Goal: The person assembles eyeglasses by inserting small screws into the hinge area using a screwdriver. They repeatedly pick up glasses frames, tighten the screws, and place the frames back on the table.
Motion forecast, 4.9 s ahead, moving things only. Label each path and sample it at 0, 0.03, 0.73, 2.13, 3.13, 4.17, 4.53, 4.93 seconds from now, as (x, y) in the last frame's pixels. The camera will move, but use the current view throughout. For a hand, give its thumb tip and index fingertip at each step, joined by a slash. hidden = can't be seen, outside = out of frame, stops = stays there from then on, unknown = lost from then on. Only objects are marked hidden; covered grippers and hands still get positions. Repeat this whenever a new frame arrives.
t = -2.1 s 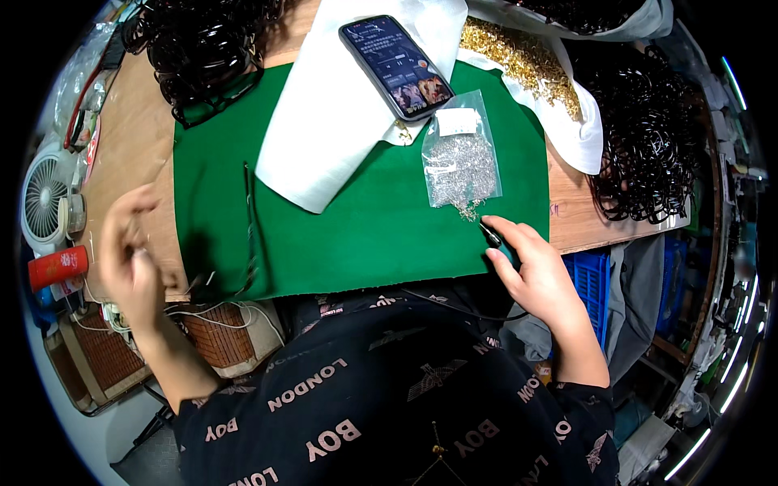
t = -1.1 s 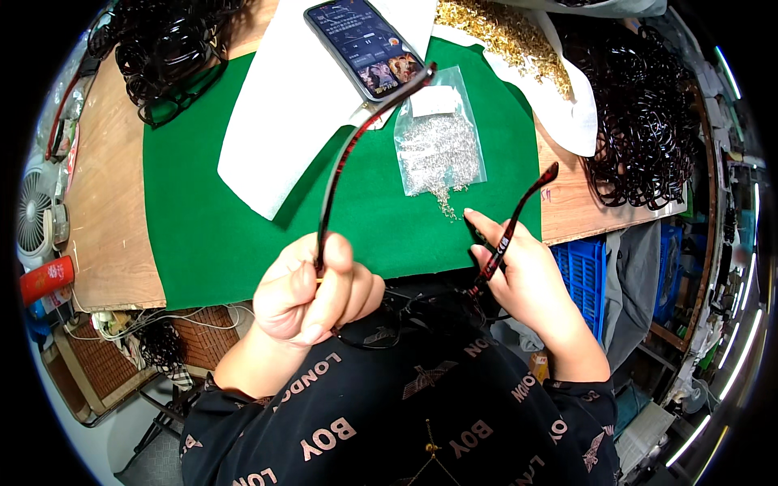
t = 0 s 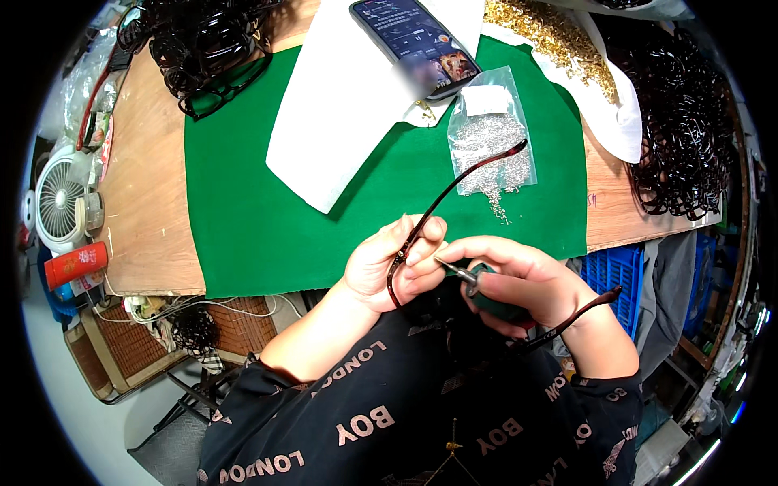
green and red electric screwdriver: (492, 298) (489, 299) (483, 296) hidden (484, 298) (562, 239) (546, 239) hidden
tortoiseshell eyeglass frame: (452, 323) (453, 324) (456, 324) (464, 315) (472, 326) (178, 244) stops
tortoiseshell eyeglass frame: (226, 90) (226, 90) (226, 90) (226, 90) (226, 90) (259, 91) (199, 305) (199, 315)
left hand: (392, 211)/(431, 229) (393, 211)/(431, 229) (416, 224)/(447, 244) (343, 269)/(387, 274) (428, 220)/(458, 223) (239, 136)/(239, 124) (89, 238)/(68, 213) (77, 286)/(76, 236)
right hand: (476, 283)/(444, 257) (471, 281)/(439, 258) (461, 275)/(441, 260) (538, 252)/(523, 216) (473, 264)/(448, 260) (554, 239)/(552, 211) (542, 248)/(542, 213) (528, 261)/(519, 225)

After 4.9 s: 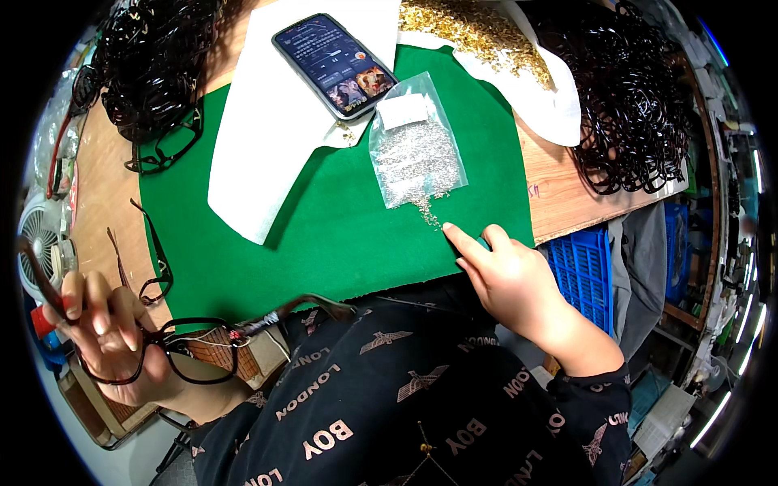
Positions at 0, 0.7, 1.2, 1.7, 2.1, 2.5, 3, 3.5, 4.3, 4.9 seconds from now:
green and red electric screwdriver: hidden hidden (470, 262) (428, 306) (439, 311) (438, 312) (437, 314) (436, 315) (421, 313) (485, 250)
tortoiseshell eyeglass frame: (160, 346) (267, 345) (413, 332) (422, 335) (428, 341) (264, 262) (247, 250) (390, 346) (409, 333) (137, 334)
left hand: (61, 328)/(55, 285) (161, 376)/(121, 319) (354, 241)/(389, 237) (346, 246)/(386, 239) (344, 252)/(382, 247) (195, 224)/(179, 196) (298, 300)/(288, 270) (323, 242)/(357, 243) (345, 264)/(382, 263) (173, 286)/(166, 279)
right hand: (472, 263)/(457, 229) (472, 260)/(457, 227) (459, 268)/(435, 238) (407, 281)/(380, 280) (420, 299)/(399, 285) (468, 265)/(455, 231) (466, 262)/(454, 232) (417, 293)/(385, 282) (402, 280)/(375, 281) (484, 219)/(457, 210)

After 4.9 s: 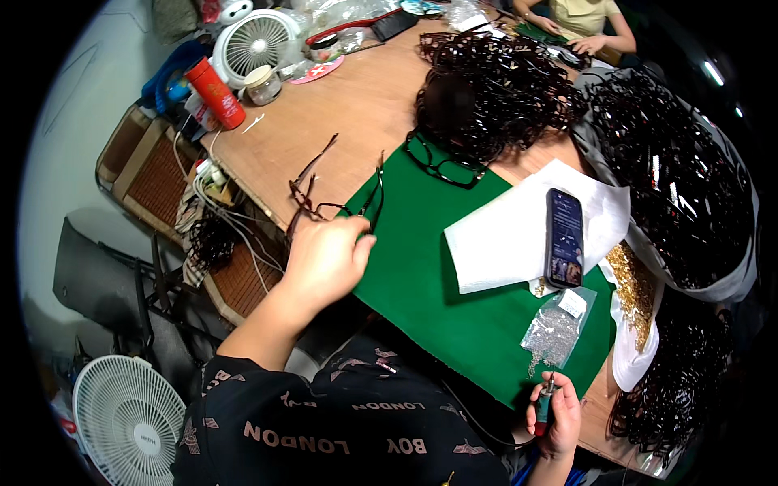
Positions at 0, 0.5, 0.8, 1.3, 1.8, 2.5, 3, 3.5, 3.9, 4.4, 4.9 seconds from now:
green and red electric screwdriver: (543, 407) (543, 408) hidden hidden hidden hidden (503, 408) (519, 401) (522, 403) (526, 405) (530, 406)
tortoiseshell eyeglass frame: (326, 221) (342, 206) stops
tortoiseshell eyeglass frame: (442, 164) (424, 193) (327, 252) (426, 351) (467, 418) (465, 424) (447, 427) (466, 413) (419, 294) (417, 271) (462, 417)
left hand: (374, 236)/(367, 223) (437, 168)/(447, 157) (395, 157)/(405, 117) (416, 275)/(469, 282) (491, 332)/(518, 346) (489, 340)/(516, 355) (487, 339)/(504, 353) (497, 336)/(520, 350) (438, 225)/(437, 204) (448, 316)/(466, 298) (490, 325)/(507, 344)
right hand: (561, 389)/(548, 375) (538, 410)/(548, 390) (523, 405)/(531, 382) (526, 405)/(530, 382) (524, 407)/(527, 381) (522, 406)/(529, 377) (508, 384)/(491, 364) (508, 394)/(511, 369) (541, 409)/(555, 388) (536, 406)/(547, 384) (521, 407)/(521, 384)

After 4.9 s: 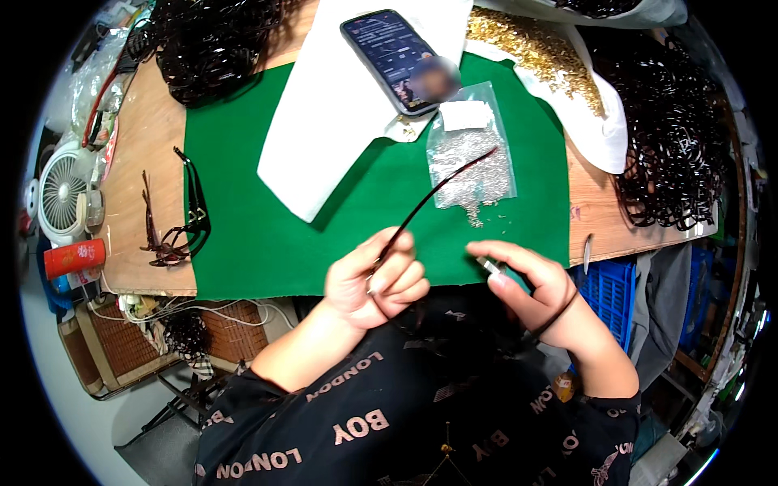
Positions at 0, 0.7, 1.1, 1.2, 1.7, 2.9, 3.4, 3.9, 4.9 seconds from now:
green and red electric screwdriver: (504, 275) (463, 303) (465, 306) (462, 308) (529, 259) (534, 261) (531, 269) (525, 258) (530, 252)
tortoiseshell eyeglass frame: (438, 334) (451, 343) (455, 337) (453, 337) (183, 301) (205, 260) (184, 218) hidden hidden
tangled bunch of dark eyeglass frames: (213, 46) (213, 46) (213, 46) (213, 46) (213, 46) (213, 46) (213, 46) outside (251, 41)
left hand: (366, 230)/(397, 241) (394, 232)/(423, 237) (394, 234)/(428, 240) (399, 242)/(432, 247) (205, 275)/(198, 271) (209, 257)/(198, 237) (187, 210)/(168, 180) (203, 72)/(192, 45) (208, 129)/(216, 105)
right hand: (493, 283)/(474, 255) (444, 284)/(418, 269) (447, 269)/(423, 266) (447, 279)/(424, 268) (530, 229)/(505, 217) (535, 232)/(513, 218) (534, 245)/(512, 229) (519, 249)/(500, 225) (526, 261)/(523, 227)

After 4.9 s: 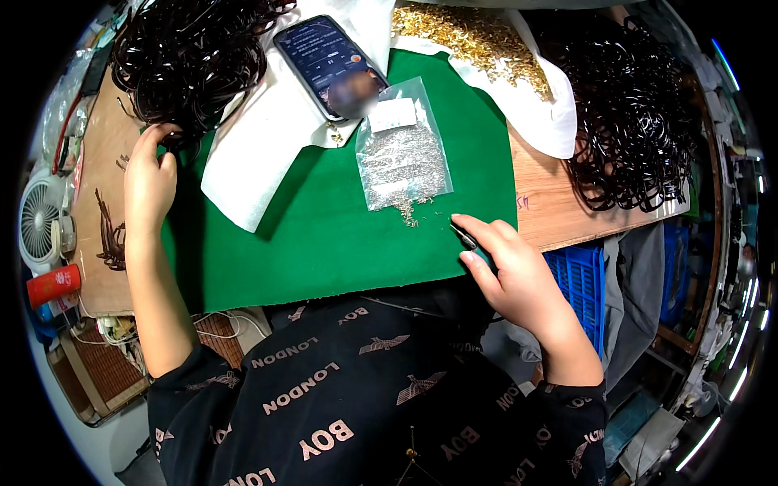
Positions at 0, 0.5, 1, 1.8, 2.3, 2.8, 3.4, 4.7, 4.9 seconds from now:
green and red electric screwdriver: (474, 245) (474, 241) (473, 237) hidden hidden hidden hidden (469, 261) hidden
tortoiseshell eyeglass frame: (176, 140) (149, 327) (120, 361) (405, 341) (406, 309) (381, 314) (400, 331) (292, 280) (286, 271)
left hand: (160, 149)/(166, 125) (91, 254)/(100, 239) (63, 370)/(46, 316) (318, 245)/(353, 236) (331, 227)/(365, 226) (337, 236)/(369, 235) (323, 230)/(333, 246) (202, 211)/(228, 192) (201, 220)/(216, 189)
right hand: (470, 254)/(464, 220) (468, 247)/(451, 210) (472, 249)/(461, 210) (466, 252)/(446, 224) (473, 257)/(456, 218) (476, 262)/(452, 231) (455, 262)/(436, 224) (459, 263)/(458, 232) (456, 267)/(455, 234)

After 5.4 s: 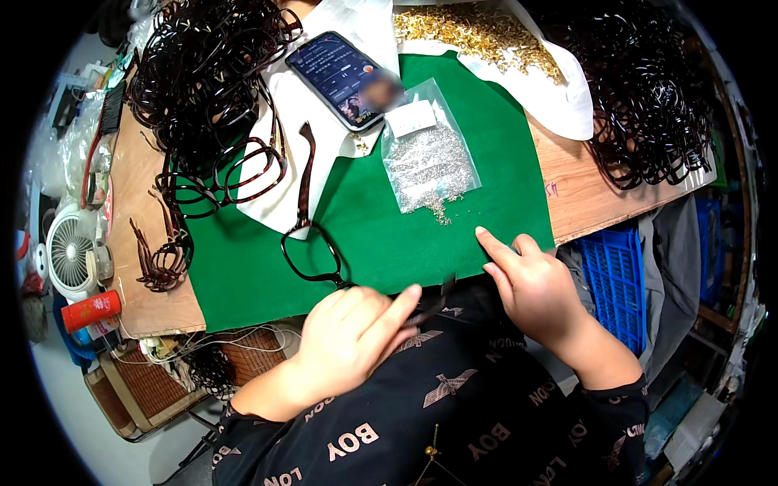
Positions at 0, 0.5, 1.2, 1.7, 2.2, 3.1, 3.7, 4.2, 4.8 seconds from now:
green and red electric screwdriver: hidden hidden (458, 323) (493, 287) (511, 233) hidden hidden hidden (446, 304)
tortoiseshell eyeglass frame: (338, 279) (419, 349) (447, 350) (329, 395) (156, 303) (157, 281) stops
tortoiseshell eyeglass frame: (222, 170) (222, 170) (222, 170) (222, 170) (222, 170) (228, 177) (177, 401) (325, 359) (427, 334)
left hand: (404, 332)/(408, 296) (346, 255)/(418, 246) (392, 256)/(443, 260) (328, 360)/(359, 357) (179, 265)/(183, 276) (206, 193)/(203, 181) (107, 363)/(96, 338) (204, 326)/(204, 285) (376, 243)/(392, 205)
right hand: (496, 269)/(490, 234) (500, 272)/(488, 239) (441, 289)/(415, 292) (484, 258)/(451, 252) (507, 197)/(482, 192) (492, 244)/(479, 212) (495, 238)/(481, 208) (492, 242)/(476, 211) (425, 271)/(404, 263)

